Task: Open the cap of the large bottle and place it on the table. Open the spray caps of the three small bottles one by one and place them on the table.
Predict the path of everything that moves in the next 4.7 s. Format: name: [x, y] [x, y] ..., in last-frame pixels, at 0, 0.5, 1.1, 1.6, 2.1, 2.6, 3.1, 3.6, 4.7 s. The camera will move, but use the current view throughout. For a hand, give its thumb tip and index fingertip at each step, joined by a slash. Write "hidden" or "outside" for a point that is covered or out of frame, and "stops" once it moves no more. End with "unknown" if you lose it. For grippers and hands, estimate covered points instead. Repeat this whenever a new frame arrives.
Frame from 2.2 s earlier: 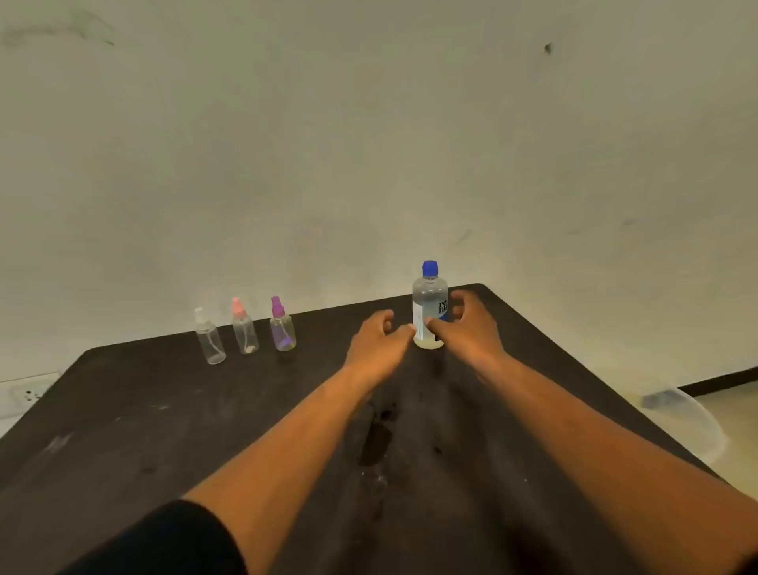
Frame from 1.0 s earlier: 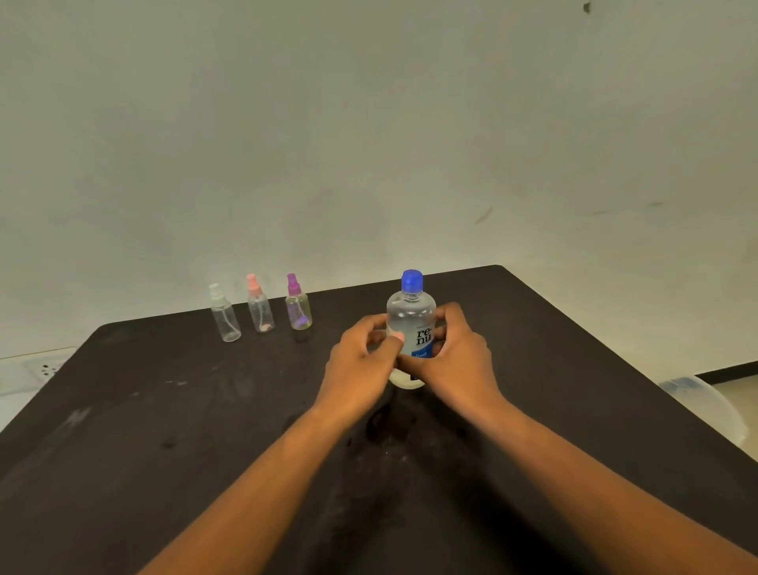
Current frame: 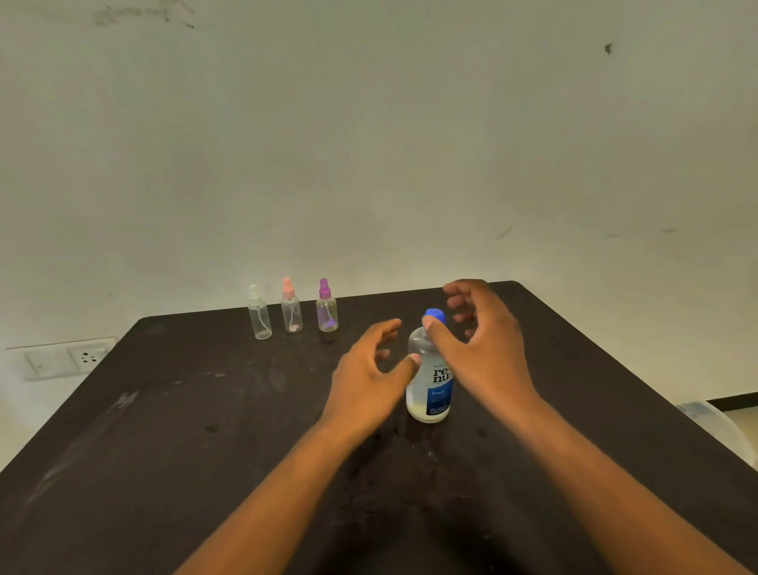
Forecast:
blue bottle cap: [435, 317] [435, 319] [433, 320] [433, 318] [497, 348] [488, 395] [485, 397] stops
small clear cylindrical bottle: [259, 320] [259, 320] [259, 320] [259, 320] [259, 320] [259, 320] [259, 320] [259, 320] [251, 351]
small bottle with purple pattern: [327, 313] [327, 313] [327, 313] [327, 313] [327, 313] [327, 313] [327, 313] [327, 313] [300, 334]
white spray cap with tube: [255, 294] [255, 294] [255, 294] [255, 294] [255, 294] [255, 294] [255, 294] [255, 294] [245, 322]
purple spray cap with tube: [324, 288] [324, 288] [324, 288] [324, 288] [324, 288] [324, 288] [324, 288] [324, 288] [302, 306]
left hand: [415, 353]/[400, 317] [439, 344]/[429, 320] [434, 347]/[423, 318] [438, 345]/[422, 317] [441, 346]/[428, 320] [443, 347]/[428, 319] [369, 343]/[375, 328] [266, 328]/[255, 319] [264, 345]/[252, 337]
right hand: [427, 319]/[445, 292] [426, 325]/[419, 316] [425, 329]/[429, 314] [430, 327]/[427, 311] [482, 350]/[490, 345] [480, 401]/[485, 390] [436, 328]/[432, 313] [303, 325]/[326, 294] [285, 320]/[298, 312]

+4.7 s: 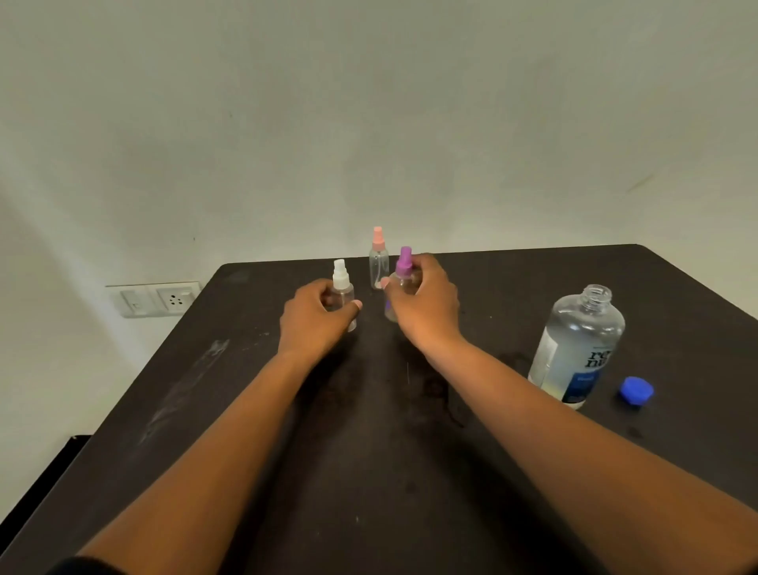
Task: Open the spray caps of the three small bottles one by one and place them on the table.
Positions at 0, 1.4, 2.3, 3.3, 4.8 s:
small clear cylindrical bottle: [345, 307] [269, 378] stops
small clear bottle: [379, 268] [379, 268] [379, 268] [385, 328] hidden
small bottle with purple pattern: [400, 293] [316, 379] stops
white spray cap with tube: [340, 275] [257, 343] stops
pink spray cap with tube: [378, 238] [378, 238] [378, 238] [383, 292] [407, 331]
purple spray cap with tube: [405, 260] [314, 339] stops
left hand: [359, 302]/[346, 292] [283, 386]/[262, 355] [438, 404]/[417, 363] [439, 446]/[420, 400] [410, 340]/[397, 292]
right hand: [386, 275]/[400, 266] [290, 371]/[310, 351] [386, 281]/[406, 266] [376, 332]/[382, 305] [468, 366]/[470, 327]

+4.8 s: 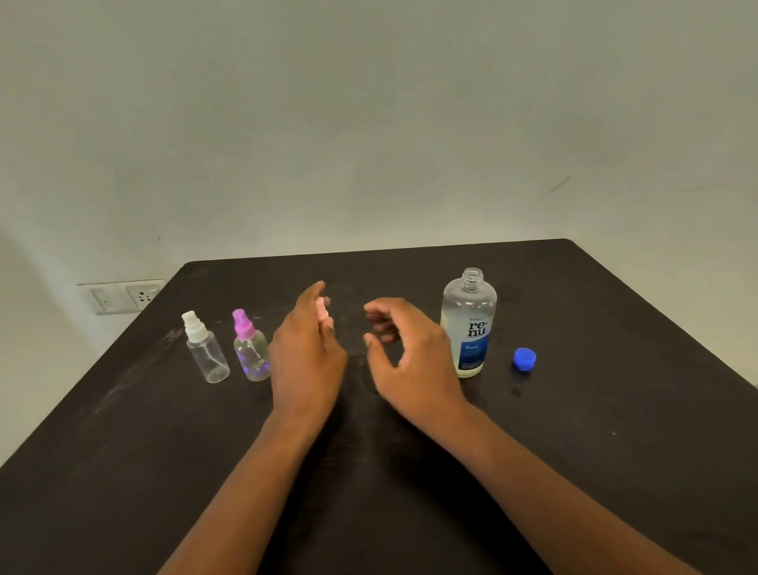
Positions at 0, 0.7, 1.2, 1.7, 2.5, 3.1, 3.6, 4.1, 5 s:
small clear bottle: hidden [361, 332] [356, 334] [360, 334] [354, 334] [350, 331] [366, 316] [349, 330] [347, 332]
pink spray cap with tube: [322, 311] [351, 299] [350, 295] [353, 296] [345, 299] [277, 261] [330, 333] [347, 373] [352, 375]
left hand: [325, 318]/[314, 278] [354, 301]/[362, 291] [343, 298]/[354, 284] [356, 304]/[350, 296] [348, 302]/[346, 297] [284, 261]/[275, 265] [338, 320]/[321, 312] [358, 376]/[335, 368] [364, 381]/[341, 353]
right hand: [367, 337]/[367, 304] [344, 332]/[352, 305] [330, 330]/[351, 310] [334, 330]/[356, 308] [328, 333]/[351, 308] [328, 339]/[353, 306] [354, 318]/[372, 286] [343, 337]/[350, 306] [342, 340]/[353, 308]

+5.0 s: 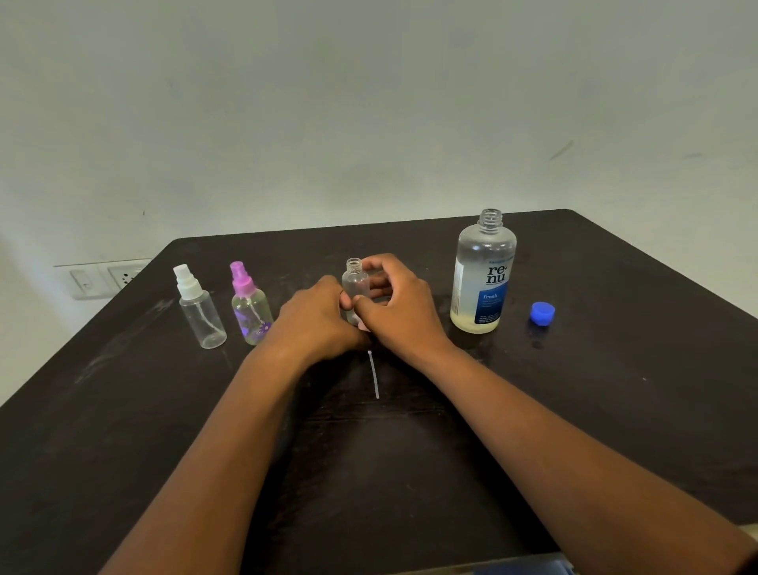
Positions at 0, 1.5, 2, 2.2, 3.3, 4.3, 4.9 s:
small bottle with purple pattern: [252, 317] hidden [270, 315] [264, 303] [266, 306] [262, 306] [269, 308]
purple spray cap with tube: [242, 279] [242, 279] [255, 269] [244, 259] [247, 263] [238, 257] [148, 221]
left hand: [375, 338]/[350, 308] [266, 274]/[231, 245] [271, 277]/[260, 249] [261, 264]/[250, 242] [253, 268]/[239, 239] [260, 267]/[240, 238] [162, 219]/[133, 195]
right hand: [350, 295]/[360, 263] [347, 279]/[351, 250] [286, 314]/[288, 258] [252, 303]/[262, 279] [239, 307]/[271, 299] [238, 312]/[271, 293] [252, 317]/[280, 295]

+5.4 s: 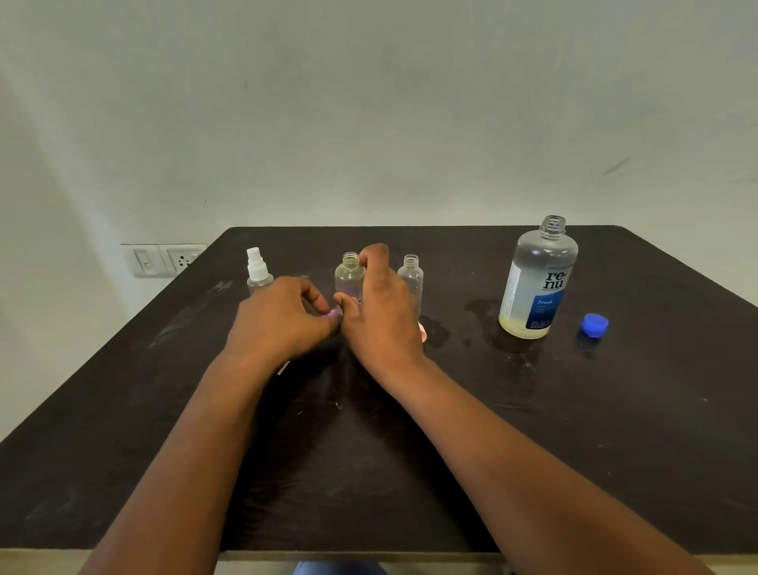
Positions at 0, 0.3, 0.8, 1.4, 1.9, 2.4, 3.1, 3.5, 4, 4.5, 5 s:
small clear cylindrical bottle: [261, 286] [261, 286] [261, 286] [261, 286] [261, 286] [274, 286] [316, 270] stops
small bottle with purple pattern: [349, 280] [340, 285] [336, 290] stops
white spray cap with tube: [256, 263] [256, 263] [256, 263] [256, 263] [256, 263] [256, 243] [294, 230] [286, 229] [294, 225] [279, 224] [287, 224]
purple spray cap with tube: [334, 314] [331, 329] [330, 331] [327, 330] [324, 344] [324, 344] hidden hidden hidden hidden hidden
left hand: [339, 312]/[324, 311] [331, 327]/[323, 329] [336, 332]/[322, 316] [335, 335]/[311, 313] [257, 231]/[227, 229] [268, 244]/[261, 249] [293, 233]/[308, 234] [291, 234]/[302, 235] [281, 223]/[316, 221] [291, 223]/[296, 233] [278, 216]/[309, 219]
right hand: [339, 295]/[360, 262] [332, 297]/[349, 265] [328, 303]/[346, 270] [328, 304]/[347, 267] [327, 279]/[336, 253] [317, 282]/[322, 259] [294, 283]/[307, 272] [291, 279]/[308, 269] [297, 275]/[314, 265] [285, 283]/[310, 265] [293, 276]/[316, 263]

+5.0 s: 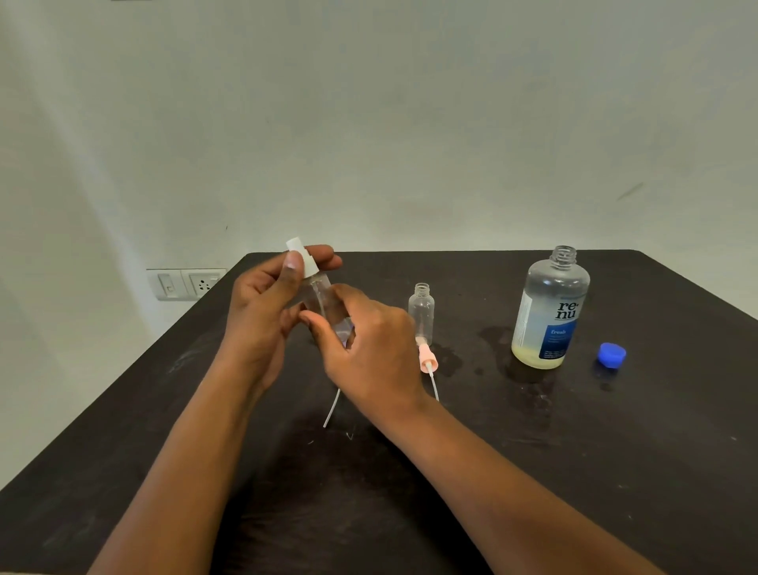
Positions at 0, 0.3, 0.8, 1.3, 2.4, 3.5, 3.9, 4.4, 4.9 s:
small clear cylindrical bottle: [327, 305] [319, 302] [322, 303] [315, 304] [315, 307] [274, 311] [280, 322] stops
white spray cap with tube: [302, 257] [298, 254] [298, 254] [289, 253] [161, 237] [276, 362] [276, 362] [276, 358] [271, 371]
left hand: [294, 250]/[323, 251] [306, 261]/[310, 265] [305, 255]/[311, 261] [306, 259]/[297, 264] [172, 245]/[187, 241] [293, 363]/[264, 367] [289, 365]/[266, 367] [282, 357]/[264, 363] [269, 311]/[261, 338]
right hand: [307, 307]/[329, 293] [300, 316]/[321, 293] [303, 314]/[326, 289] [300, 312]/[329, 286] [302, 308]/[329, 294] [283, 317]/[277, 281] [282, 327]/[289, 297] [281, 319]/[291, 276] [350, 284]/[354, 248]

